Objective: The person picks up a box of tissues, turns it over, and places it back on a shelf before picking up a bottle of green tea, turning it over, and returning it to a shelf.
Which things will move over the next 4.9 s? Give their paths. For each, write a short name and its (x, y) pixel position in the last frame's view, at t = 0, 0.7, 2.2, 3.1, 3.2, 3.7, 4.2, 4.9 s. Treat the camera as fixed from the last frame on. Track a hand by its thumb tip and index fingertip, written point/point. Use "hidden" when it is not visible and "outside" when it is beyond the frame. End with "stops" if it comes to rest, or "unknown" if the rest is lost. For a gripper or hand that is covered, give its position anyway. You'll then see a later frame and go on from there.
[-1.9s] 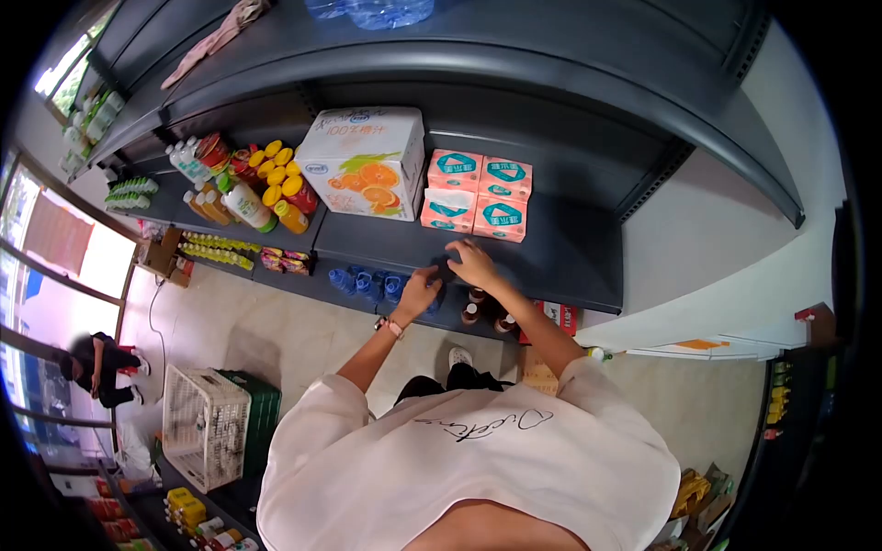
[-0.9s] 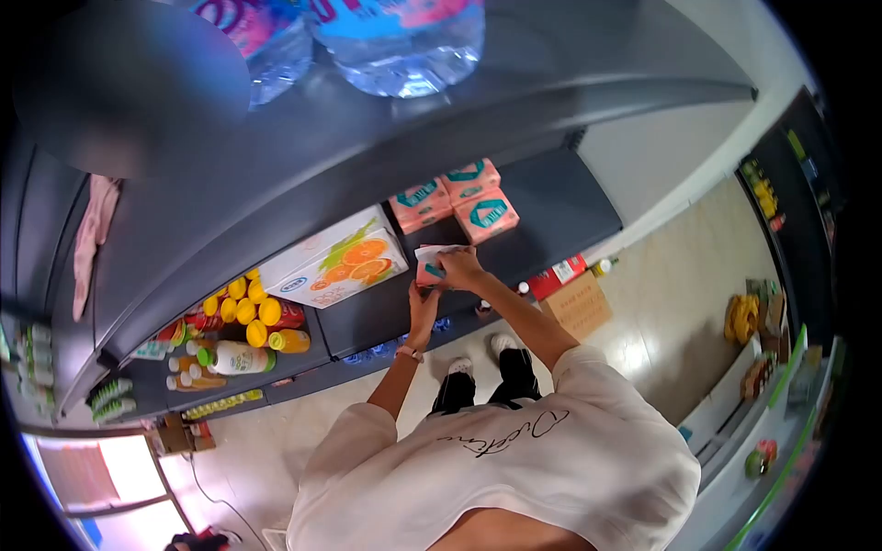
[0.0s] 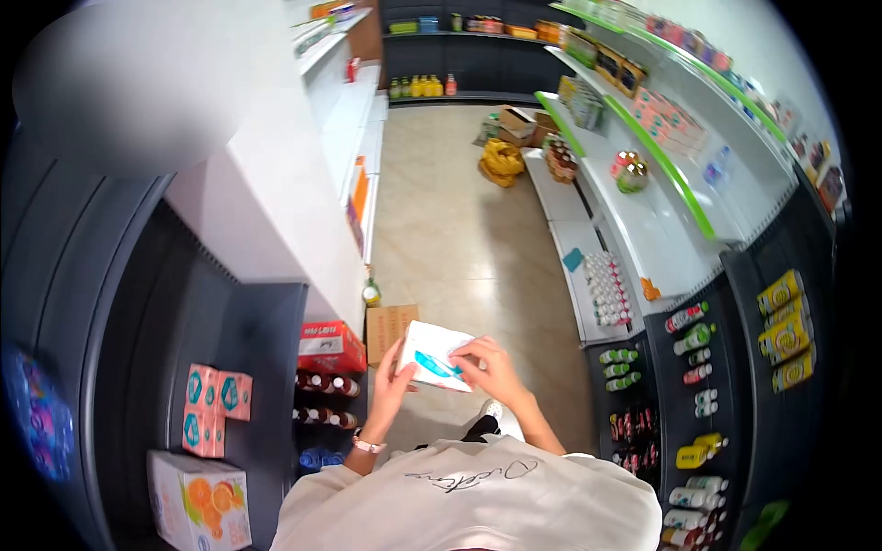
opened pink tissue pack with white tissue showing: (438, 357) (614, 263) (602, 130) (650, 92) (651, 92) (658, 95) stops
left hand: (414, 363)/(402, 337) (580, 272)/(566, 261) (580, 139)/(578, 141) (638, 102)/(633, 86) (636, 100)/(631, 81) (637, 100)/(630, 78) (635, 100)/(626, 79) (546, 230)/(530, 235)
right hand: (459, 362)/(456, 355) (621, 289)/(628, 273) (596, 155)/(620, 150) (646, 109)/(664, 108) (645, 112)/(662, 113) (650, 111)/(664, 110) (649, 112)/(664, 113) (614, 97)/(620, 88)

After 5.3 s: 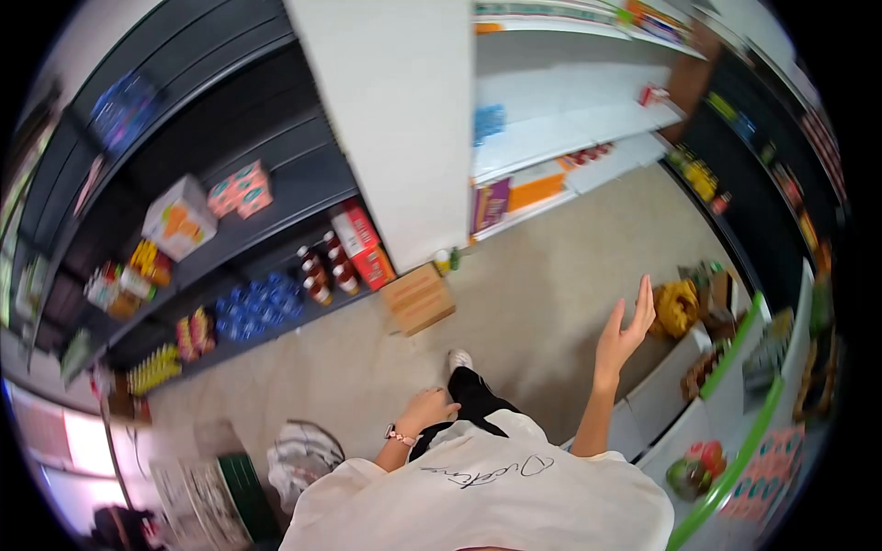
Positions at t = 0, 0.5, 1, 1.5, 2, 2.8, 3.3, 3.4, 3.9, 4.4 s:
pink and teal tissue pack: (254, 198) (254, 198) (254, 198) (254, 198) (254, 198) (251, 223) (271, 171) (280, 169) (340, 269) (431, 386)
left hand: (457, 405)/(443, 394) (364, 376)/(351, 381) (310, 294)/(303, 301) (283, 299)/(279, 312) (228, 229)/(225, 226) (229, 214)/(231, 213) (240, 164)/(245, 151) (243, 160)/(248, 140) (275, 230)/(303, 202) (385, 345)/(424, 318)
right hand: (624, 301)/(647, 276) (408, 190)/(414, 162) (360, 180)/(368, 161) (307, 213)/(316, 199) (255, 189)/(260, 189) (250, 204)/(261, 203) (250, 181)/(272, 162) (255, 180)/(282, 161) (306, 287)/(359, 298) (386, 403)/(455, 443)

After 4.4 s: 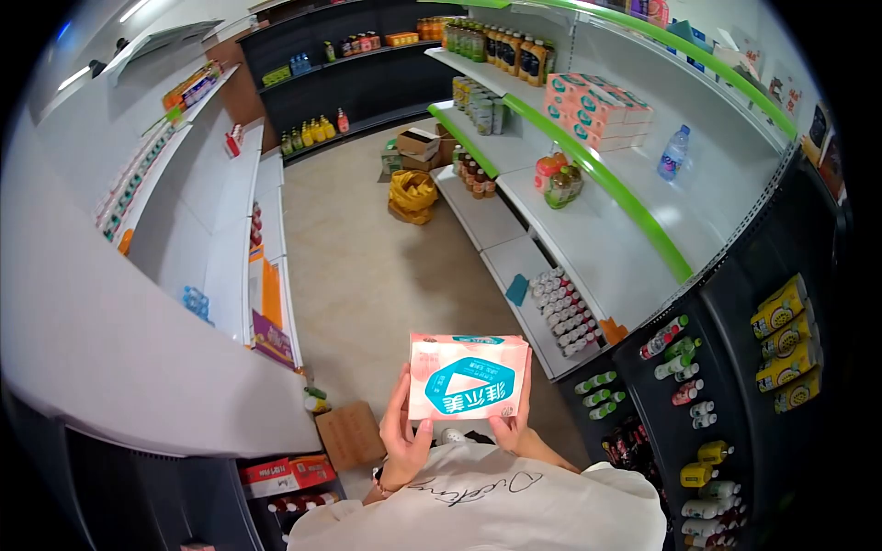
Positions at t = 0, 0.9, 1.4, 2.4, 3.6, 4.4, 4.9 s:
pink and teal tissue pack: (467, 377) (457, 166) (458, 143) (585, 42) (599, 71) stops
left hand: (428, 415)/(405, 373) (426, 158)/(422, 147) (430, 133)/(430, 128) (567, 40)/(569, 29) (525, 61)/(533, 67) (414, 73)/(406, 69) (538, 139)/(518, 94)
right hand: (488, 414)/(526, 350) (464, 175)/(492, 146) (464, 144)/(486, 126) (586, 45)/(595, 36) (611, 77)/(625, 81) (534, 126)/(534, 116) (536, 163)/(533, 154)

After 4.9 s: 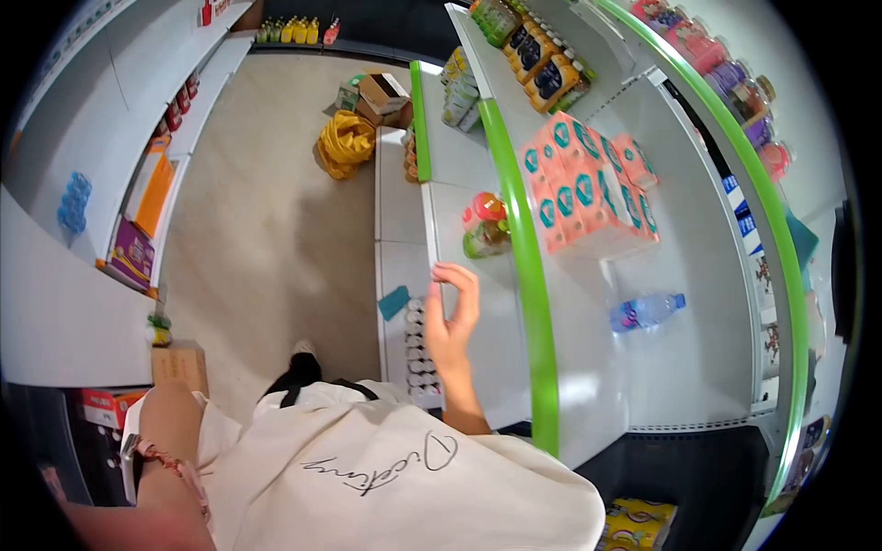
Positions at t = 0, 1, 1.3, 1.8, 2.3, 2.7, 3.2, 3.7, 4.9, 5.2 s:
right hand: (437, 285)/(439, 269) outside/(204, 550) unknown

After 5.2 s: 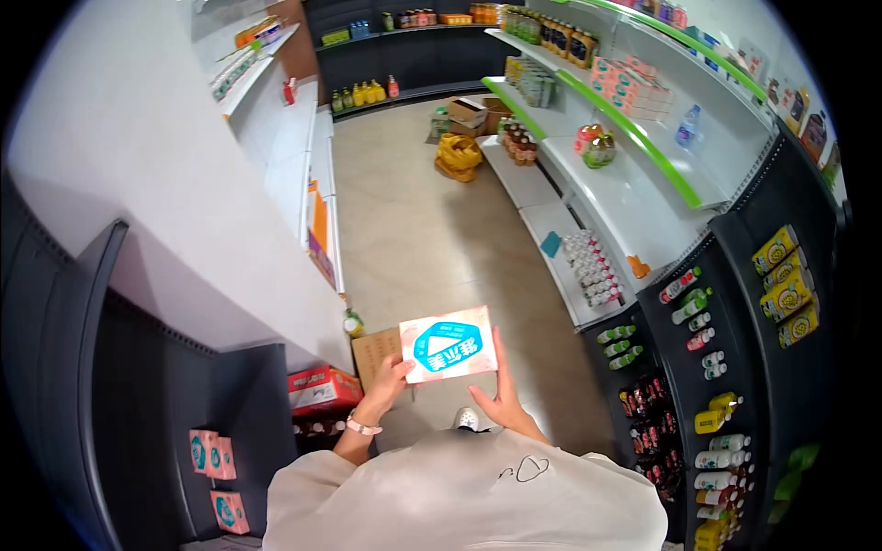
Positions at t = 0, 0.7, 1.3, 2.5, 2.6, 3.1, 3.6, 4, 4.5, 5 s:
pink and teal tissue pack: (448, 344) (534, 273) (543, 158) (583, 59) (588, 50) (608, 54) (611, 56) stops
left hand: (412, 357)/(421, 350) (512, 262)/(515, 265) (524, 136)/(523, 135) (570, 51)/(569, 44) (574, 43)/(574, 37) (594, 44)/(599, 43) (594, 46)/(598, 44) (582, 38)/(582, 33) (584, 85)/(586, 82) (586, 115)/(579, 107)
right hand: (471, 384)/(495, 332) (564, 276)/(576, 249) (550, 157)/(566, 146) (588, 59)/(600, 48) (590, 50)/(602, 42) (600, 44)/(607, 45) (600, 42)/(611, 46) (592, 40)/(594, 40) (590, 75)/(589, 71) (601, 77)/(599, 78)

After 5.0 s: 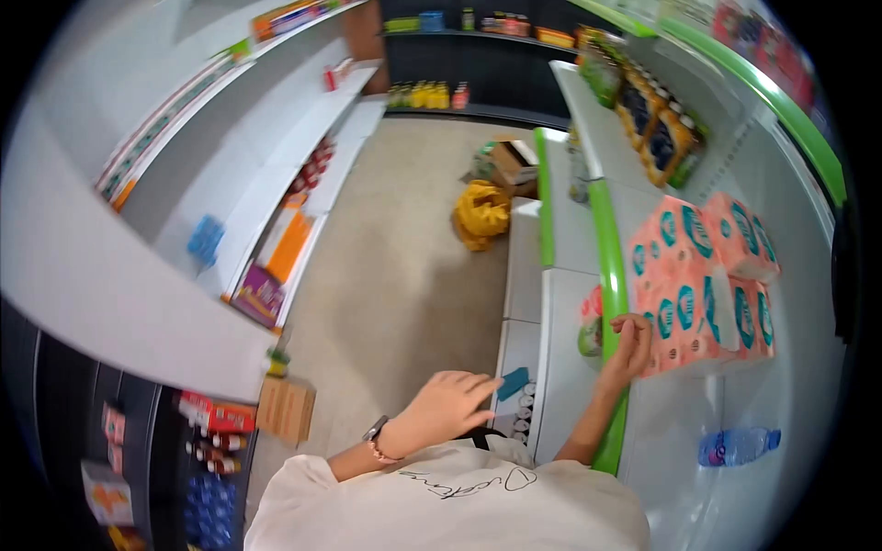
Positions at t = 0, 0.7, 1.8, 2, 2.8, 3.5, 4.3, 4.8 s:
pink and teal tissue pack: (112, 420) (112, 420) (112, 420) (112, 420) (107, 415) (83, 417) (141, 473) (221, 502)
left hand: (491, 412)/(498, 379) outside (179, 528)/(169, 518) (179, 521)/(179, 515) (96, 437)/(98, 436) (62, 443)/(60, 435) (86, 463)/(75, 430) (133, 478)/(124, 435)

